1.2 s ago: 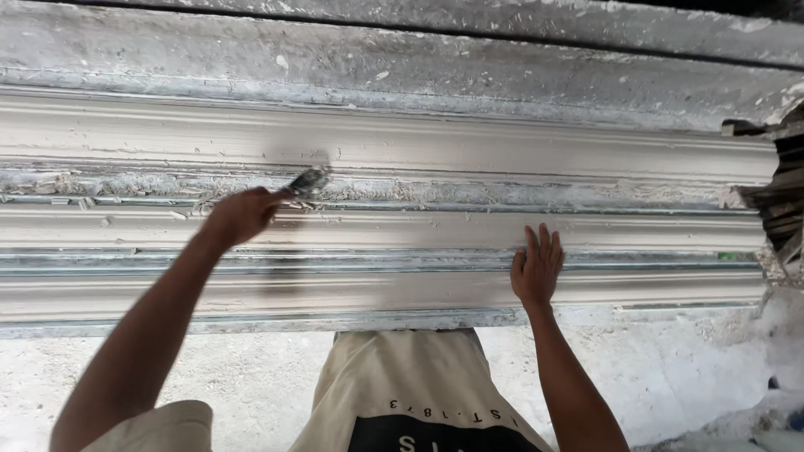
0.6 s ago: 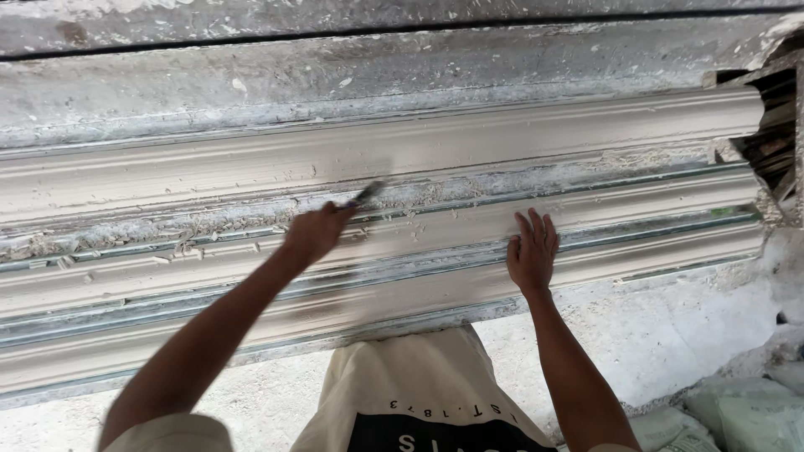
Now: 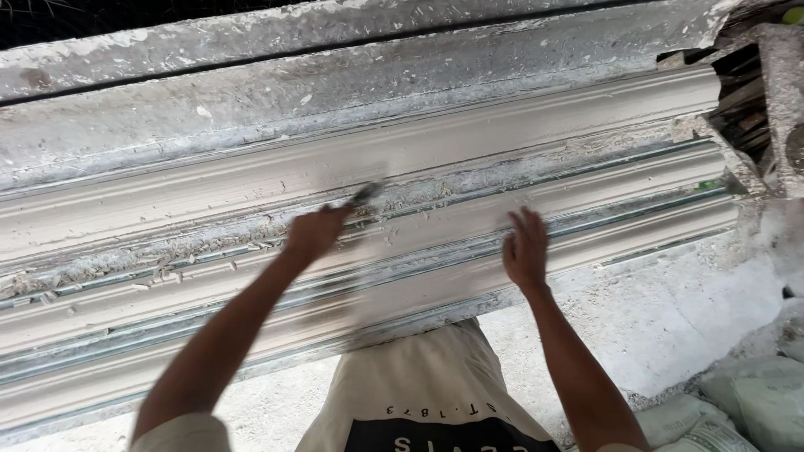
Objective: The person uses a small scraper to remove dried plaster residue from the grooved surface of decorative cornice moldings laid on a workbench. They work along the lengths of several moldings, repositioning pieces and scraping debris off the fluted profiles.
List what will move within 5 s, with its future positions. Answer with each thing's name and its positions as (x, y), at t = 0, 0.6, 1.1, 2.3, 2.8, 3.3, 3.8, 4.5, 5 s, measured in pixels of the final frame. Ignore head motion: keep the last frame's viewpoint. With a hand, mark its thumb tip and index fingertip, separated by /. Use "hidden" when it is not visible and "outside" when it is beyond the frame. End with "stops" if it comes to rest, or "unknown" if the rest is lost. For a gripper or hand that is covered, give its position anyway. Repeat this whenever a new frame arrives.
small metal scraper: (363, 196) (506, 168) (511, 162) (498, 164) (522, 166) (498, 215) (521, 177) (535, 170) (554, 165)
left hand: (345, 222)/(354, 209) (495, 191)/(500, 180) (492, 185)/(499, 175) (488, 187)/(488, 178) (515, 186)/(514, 179) (500, 248)/(499, 233) (501, 201)/(513, 186) (522, 183)/(533, 170) (545, 178)/(554, 164)
right hand: (512, 236)/(512, 215) (574, 213)/(580, 192) (623, 199)/(629, 178) (616, 196)/(622, 175) (686, 114)/(701, 90) (682, 80)/(676, 85) (680, 123)/(683, 117) (700, 142)/(680, 163) (701, 140)/(681, 157)

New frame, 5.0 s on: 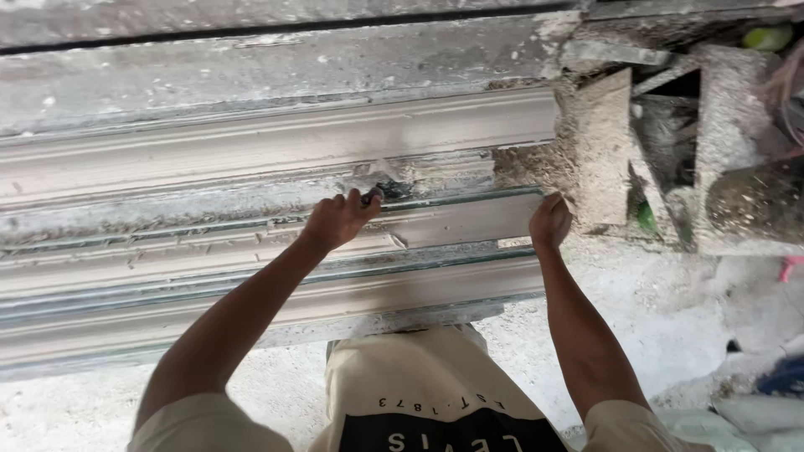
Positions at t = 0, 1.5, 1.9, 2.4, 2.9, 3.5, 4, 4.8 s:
small metal scraper: (382, 192) (435, 175) (454, 177) (486, 182) (486, 181) (329, 186) (480, 157) (526, 169)
left hand: (370, 206)/(381, 192) (417, 188)/(430, 174) (440, 189)/(449, 178) (472, 194)/(475, 182) (465, 195)/(476, 181) (327, 198)/(328, 182) (461, 178)/(471, 169) (523, 180)/(523, 171)
right hand: (559, 183)/(545, 198) (539, 206)/(539, 203) (539, 207)/(540, 203) (539, 204)/(539, 202) (537, 207)/(538, 204) stops

